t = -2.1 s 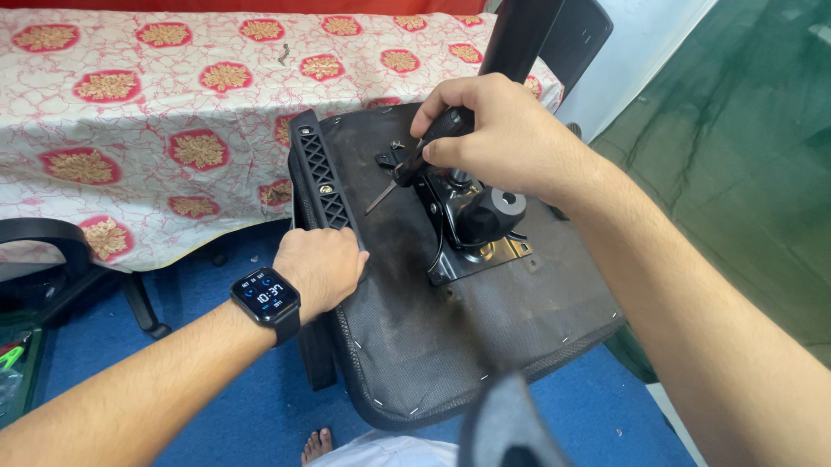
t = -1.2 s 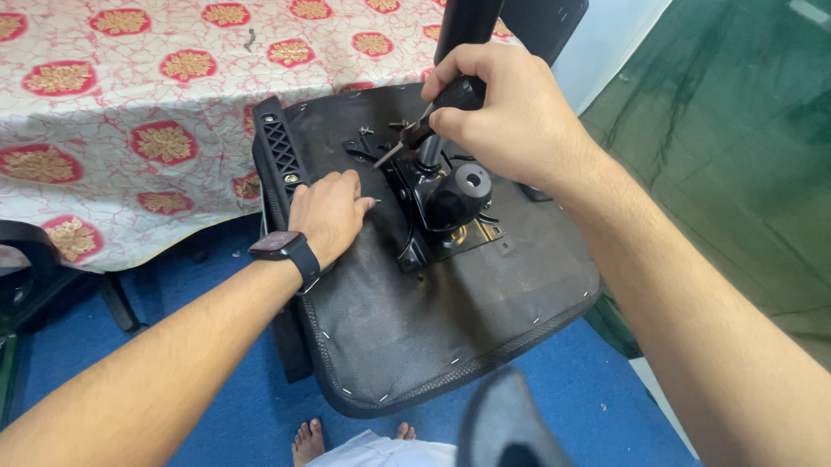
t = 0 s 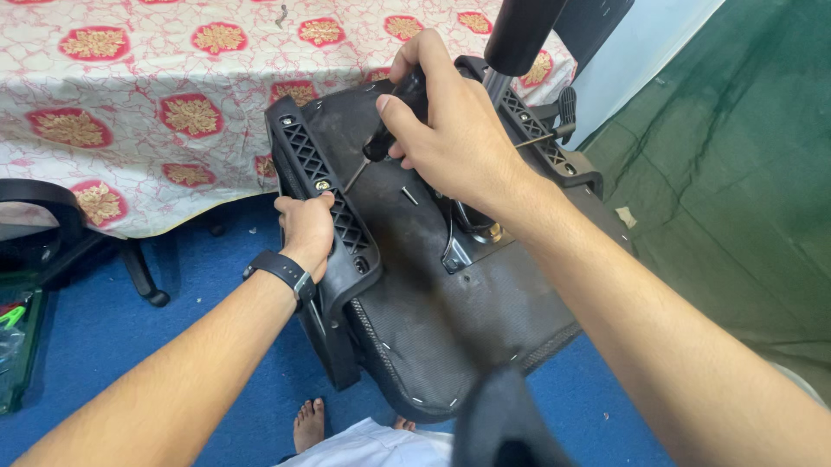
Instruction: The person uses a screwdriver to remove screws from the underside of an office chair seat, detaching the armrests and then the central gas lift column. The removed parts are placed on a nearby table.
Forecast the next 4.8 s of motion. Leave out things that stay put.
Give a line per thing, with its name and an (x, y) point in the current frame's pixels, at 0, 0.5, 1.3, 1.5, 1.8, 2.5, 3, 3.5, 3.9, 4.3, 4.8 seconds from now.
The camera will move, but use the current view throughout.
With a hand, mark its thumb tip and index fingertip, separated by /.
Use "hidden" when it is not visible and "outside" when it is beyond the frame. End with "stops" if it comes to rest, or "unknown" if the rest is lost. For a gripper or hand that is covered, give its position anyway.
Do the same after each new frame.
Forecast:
black-handled screwdriver: (386, 134) (354, 143) (305, 149) (317, 134) (322, 142) (335, 154) (340, 142) (308, 146) (281, 249) (356, 131) (375, 113)
black office chair: (461, 253) (460, 242) (457, 246) (456, 247) (457, 245) (459, 243) (457, 242) (454, 246) (455, 233) (457, 240) (452, 239)
metal screw: (322, 185) (322, 185) (311, 194) (312, 196) (304, 197) (318, 199) (320, 203) (329, 201) stops
left hand: (329, 197)/(298, 206) (324, 184)/(296, 206) (331, 188)/(298, 208) (329, 191)/(299, 209) (331, 190)/(291, 212) (334, 194)/(280, 217) (332, 194)/(291, 214) (328, 193)/(292, 212) (325, 163)/(317, 168) (329, 195)/(321, 187) (328, 189)/(331, 190)
right hand: (381, 101)/(402, 77) (351, 118)/(367, 94) (309, 181)/(296, 149) (310, 144)/(309, 107) (326, 152)/(295, 109) (349, 154)/(327, 111) (309, 152)/(333, 78) (316, 192)/(333, 128) (308, 246)/(230, 187) (312, 157)/(329, 141) (355, 105)/(364, 112)

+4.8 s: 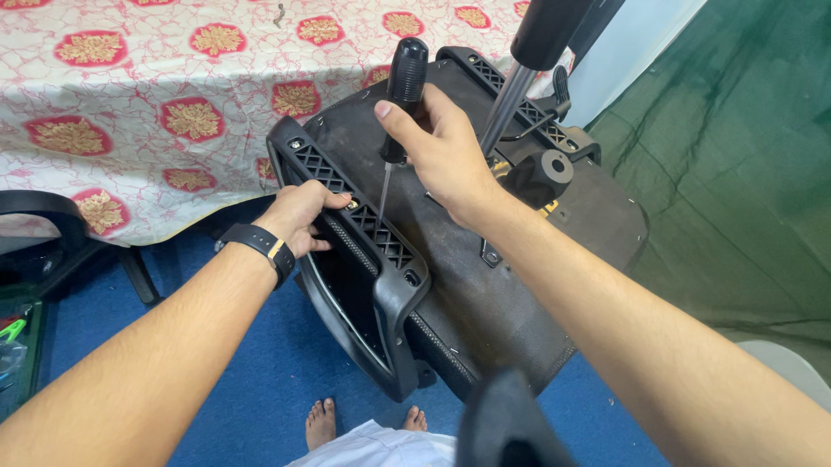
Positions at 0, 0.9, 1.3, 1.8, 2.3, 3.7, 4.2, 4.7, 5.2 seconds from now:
black-handled screwdriver: (400, 117) (386, 129) (386, 131) (386, 131) (383, 131) (367, 150) (370, 167) (365, 162) (363, 149)
left hand: (345, 194)/(347, 194) (342, 199)/(351, 201) (342, 196)/(349, 198) (342, 197)/(349, 198) (342, 197)/(351, 199) (343, 205)/(348, 203) (349, 204)/(314, 202) (348, 211)/(355, 204) (348, 207)/(348, 196)
right hand: (382, 110)/(388, 116) (373, 130)/(399, 68) (370, 136)/(395, 73) (370, 138)/(396, 72) (365, 142)/(387, 77) (362, 164)/(356, 91) (362, 137)/(403, 109) (354, 145)/(356, 110) (352, 158)/(331, 132)

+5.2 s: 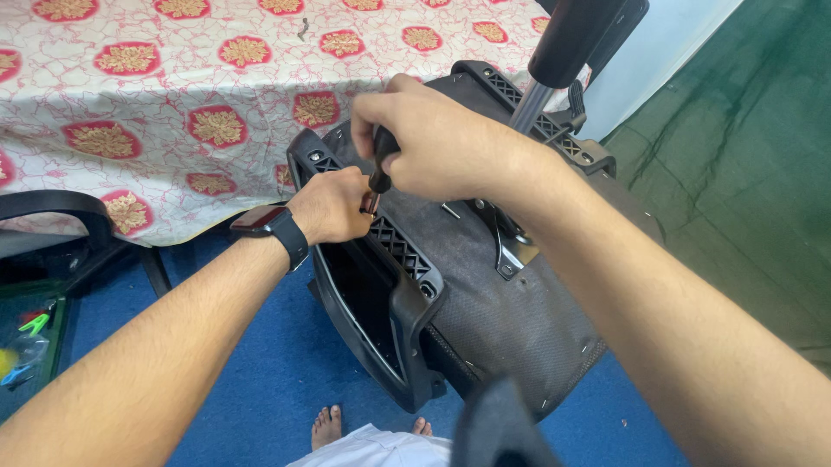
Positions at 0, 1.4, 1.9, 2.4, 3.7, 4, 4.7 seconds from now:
black-handled screwdriver: (383, 161) (379, 194) (379, 175) (385, 162) (376, 158) (396, 150) (485, 152)
right hand: (372, 169)/(353, 144) (362, 163)/(380, 85) (366, 146)/(406, 110) (380, 153)/(377, 89) (383, 169)/(364, 146) (414, 150)/(389, 124) (505, 154)/(494, 131)

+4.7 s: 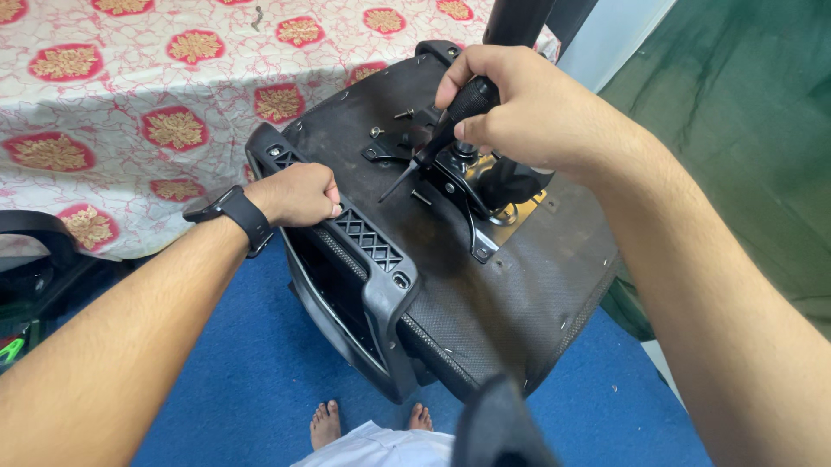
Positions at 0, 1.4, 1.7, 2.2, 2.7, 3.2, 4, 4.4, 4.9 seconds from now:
black-handled screwdriver: (441, 134) (432, 128) (408, 130) (373, 139) (341, 156) (325, 161) (276, 180) (271, 170) (270, 171)
black office chair: (461, 233) (454, 232) (456, 234) (449, 240) (444, 234) (440, 237) stops
metal screw: (340, 208) (385, 212) stops
metal screw: (274, 150) (274, 150) (274, 150) (274, 150) (274, 150) (274, 150) (288, 225) stops
left hand: (336, 210)/(330, 205) (284, 169)/(285, 172) (288, 177)/(288, 178) (297, 199)/(298, 200) (313, 226)/(309, 229) (288, 204)/(291, 219) (285, 204)/(297, 212) (286, 204)/(299, 215) (284, 194)/(315, 241)
right hand: (462, 135)/(449, 111) (443, 121)/(442, 92) (411, 112)/(422, 89) (369, 117)/(384, 94) (330, 123)/(358, 104) (312, 131)/(334, 112) (248, 143)/(289, 110) (278, 172)/(250, 141) (252, 154)/(267, 112)

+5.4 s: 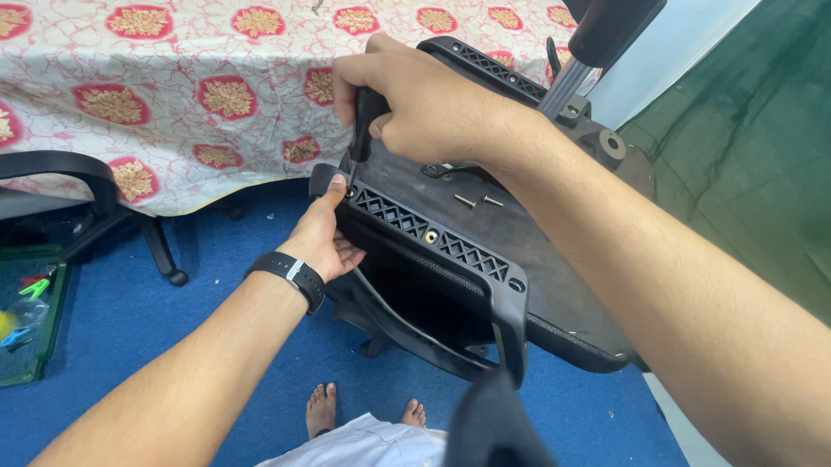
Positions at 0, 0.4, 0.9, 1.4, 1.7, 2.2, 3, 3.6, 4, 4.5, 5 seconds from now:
black-handled screwdriver: (364, 132) (363, 139) (362, 140) (358, 139) (362, 141) (356, 123) (352, 116) (343, 108) (353, 110) (358, 125) (360, 125)
metal screw: (349, 193) (350, 195) (347, 194) (347, 189) (347, 188) (345, 188) (342, 179) (329, 168) stops
left hand: (340, 175)/(358, 218) (337, 178)/(347, 203) (335, 178)/(343, 208) (335, 175)/(342, 204) (334, 175)/(341, 202) (334, 175)/(342, 201) (339, 171)/(344, 205) (342, 163)/(348, 197) stops
right hand: (387, 135)/(355, 116) (345, 109)/(371, 83) (358, 117)/(391, 82) (357, 117)/(358, 81) (347, 107)/(390, 84) (355, 112)/(347, 75) (371, 126)/(342, 106) (353, 109)/(314, 34) (354, 126)/(331, 65) (378, 105)/(383, 73) (366, 96)/(389, 72)

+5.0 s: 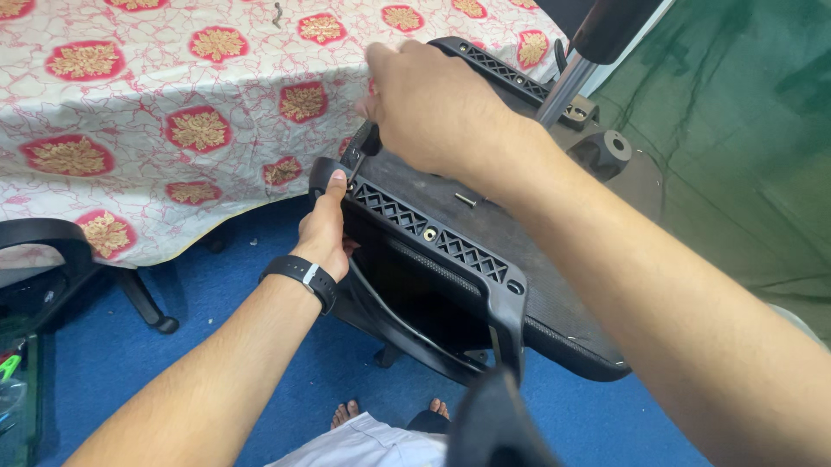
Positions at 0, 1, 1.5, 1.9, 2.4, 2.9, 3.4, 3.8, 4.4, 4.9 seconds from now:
black-handled screwdriver: (369, 137) (366, 137) (366, 135) (367, 134) (359, 120) (364, 118) (381, 130) (370, 130) (372, 146) (374, 146)
right hand: (372, 107)/(391, 79) (386, 105)/(380, 74) (379, 113)/(362, 82) (383, 114)/(357, 83) (394, 130)/(339, 96) (385, 127)/(351, 73) (414, 124)/(381, 96) (382, 117)/(347, 94) (378, 115)/(379, 91) (379, 119)/(365, 104)

